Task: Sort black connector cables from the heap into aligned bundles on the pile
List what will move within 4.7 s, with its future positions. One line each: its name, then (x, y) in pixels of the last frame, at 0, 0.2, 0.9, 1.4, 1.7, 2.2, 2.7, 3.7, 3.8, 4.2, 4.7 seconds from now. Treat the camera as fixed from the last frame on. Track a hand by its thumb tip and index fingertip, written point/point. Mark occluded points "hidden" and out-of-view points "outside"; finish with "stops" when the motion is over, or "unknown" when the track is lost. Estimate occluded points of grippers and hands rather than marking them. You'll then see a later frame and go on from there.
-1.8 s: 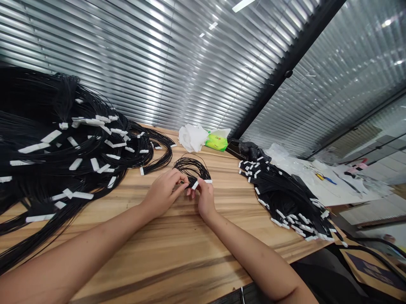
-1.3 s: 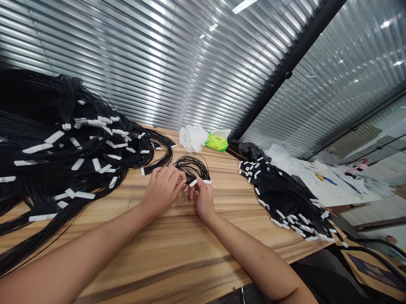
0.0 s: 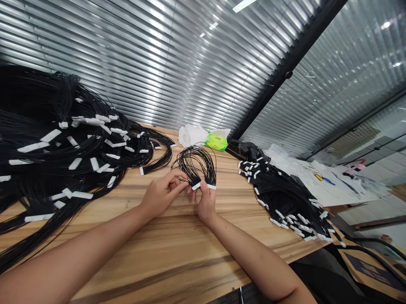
left hand: (185, 183)/(185, 179) (185, 181)/(185, 181) (185, 182)/(187, 181) (185, 182)/(189, 181) (186, 184)/(190, 182) (186, 184)/(192, 182) (185, 180)/(182, 185) (186, 199)/(191, 198) (174, 182)/(185, 179) (182, 176)/(177, 177) (183, 181)/(182, 182)

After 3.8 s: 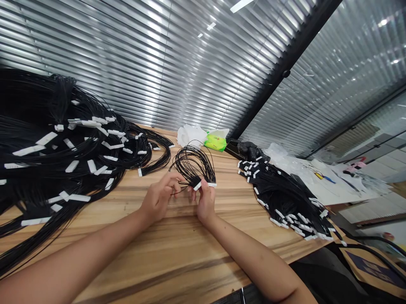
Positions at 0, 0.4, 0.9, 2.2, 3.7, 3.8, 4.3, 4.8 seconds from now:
black cable bundle with white connectors: (193, 165) (194, 166) (191, 165) (168, 191) (194, 165) (194, 165) (191, 168) (194, 166)
left hand: (172, 183)/(184, 181) (180, 177)/(175, 179) (181, 182)/(181, 183) (183, 175)/(183, 180) (183, 183)/(184, 185) (184, 184)/(183, 180) (185, 185)/(183, 188) (183, 183)/(182, 185)
right hand: (203, 178)/(193, 186) (203, 178)/(193, 186) (201, 179)/(190, 188) (186, 187)/(183, 200) (203, 178)/(192, 185) (203, 178)/(192, 186) (198, 176)/(191, 189) (203, 173)/(194, 184)

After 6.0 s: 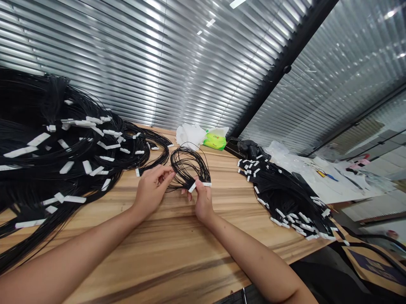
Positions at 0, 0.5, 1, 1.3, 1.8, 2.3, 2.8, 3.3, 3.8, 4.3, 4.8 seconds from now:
black cable bundle with white connectors: (190, 167) (185, 170) (172, 182) (165, 189) (165, 192) (187, 169) (191, 166) stops
left hand: (173, 173)/(174, 174) (168, 168)/(168, 169) (175, 172)/(178, 174) (176, 172)/(179, 174) (181, 180)/(184, 182) (175, 174)/(180, 168) (181, 180)/(180, 181) (181, 181)/(180, 181) (177, 180)/(175, 187) (172, 177)/(178, 181) (179, 180)/(186, 180)
right hand: (198, 178)/(189, 184) (194, 178)/(184, 189) (185, 182)/(184, 195) (183, 186)/(181, 199) (183, 187)/(182, 200) (198, 175)/(192, 187) (200, 176)/(193, 183) (197, 176)/(190, 188) (202, 173)/(193, 184) stops

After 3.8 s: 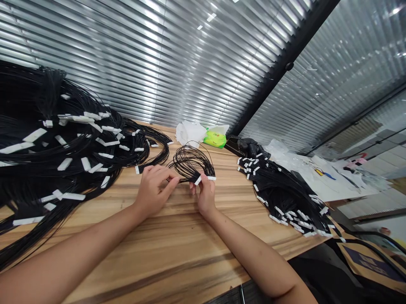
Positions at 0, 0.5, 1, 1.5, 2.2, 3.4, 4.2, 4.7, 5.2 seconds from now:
black cable bundle with white connectors: (192, 163) (191, 165) (191, 164) (190, 166) (189, 166) (189, 166) (189, 166) (173, 176) (167, 184)
left hand: (177, 178)/(175, 185) (172, 174)/(178, 179) (179, 178)/(186, 178) (181, 180)/(185, 180) (183, 181)/(180, 185) (169, 169)/(169, 163) (173, 170)/(170, 173) (175, 172)/(181, 170) (177, 172)/(179, 174)
right hand: (203, 171)/(193, 181) (201, 174)/(192, 181) (200, 172)/(192, 181) (197, 174)/(190, 185) (194, 174)/(188, 187) (202, 176)/(195, 182) (200, 176)/(193, 180) (188, 181)/(182, 190) (182, 187)/(177, 198)

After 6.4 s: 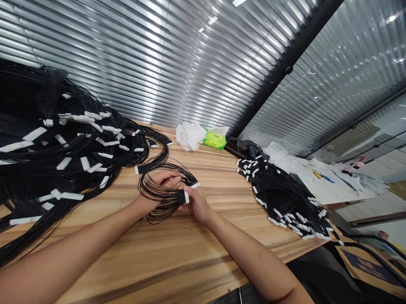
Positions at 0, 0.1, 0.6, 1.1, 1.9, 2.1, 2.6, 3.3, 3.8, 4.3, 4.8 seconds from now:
black cable bundle with white connectors: (165, 191) (171, 184) (189, 168) (191, 165) (189, 167) (188, 168) (193, 165) (193, 167) (184, 173) (186, 172) (172, 183)
left hand: (181, 177)/(184, 178) (179, 175)/(182, 172) (179, 179)/(178, 180) (181, 181)/(184, 181) (181, 181)/(182, 181) (181, 181)/(181, 181) (178, 180)/(173, 189) (173, 173)/(169, 157) (170, 168)/(165, 160) (169, 166)/(172, 165) (173, 170)/(175, 171)
right hand: (185, 185)/(180, 198) (188, 182)/(183, 194) (201, 178)/(193, 183) (200, 176)/(192, 182) (197, 177)/(189, 184) (197, 177)/(189, 184) (204, 172)/(196, 180) (203, 177)/(197, 182) (197, 180)/(191, 186) (200, 176)/(192, 184) (187, 182)/(183, 190)

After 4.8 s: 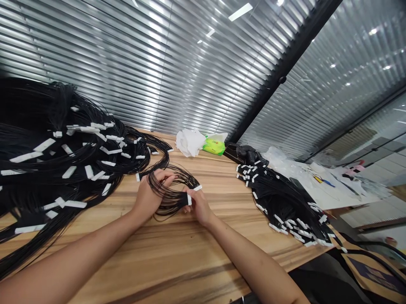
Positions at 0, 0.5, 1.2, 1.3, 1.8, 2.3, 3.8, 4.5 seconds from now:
black cable bundle with white connectors: (173, 190) (165, 197) (171, 191) (180, 183) (190, 173) (188, 173) (192, 172) (179, 183)
left hand: (174, 176)/(176, 178) (177, 180)/(179, 181) (178, 181)/(182, 178) (176, 180)/(181, 173) (179, 186)/(179, 185) (178, 183)/(176, 185) (172, 178)/(173, 182) (171, 173)/(172, 170)
right hand: (188, 188)/(184, 197) (183, 194)/(180, 205) (189, 188)/(183, 199) (194, 185)/(187, 193) (200, 184)/(192, 188) (197, 184)/(189, 189) (202, 181)/(196, 186) (191, 187)/(185, 197)

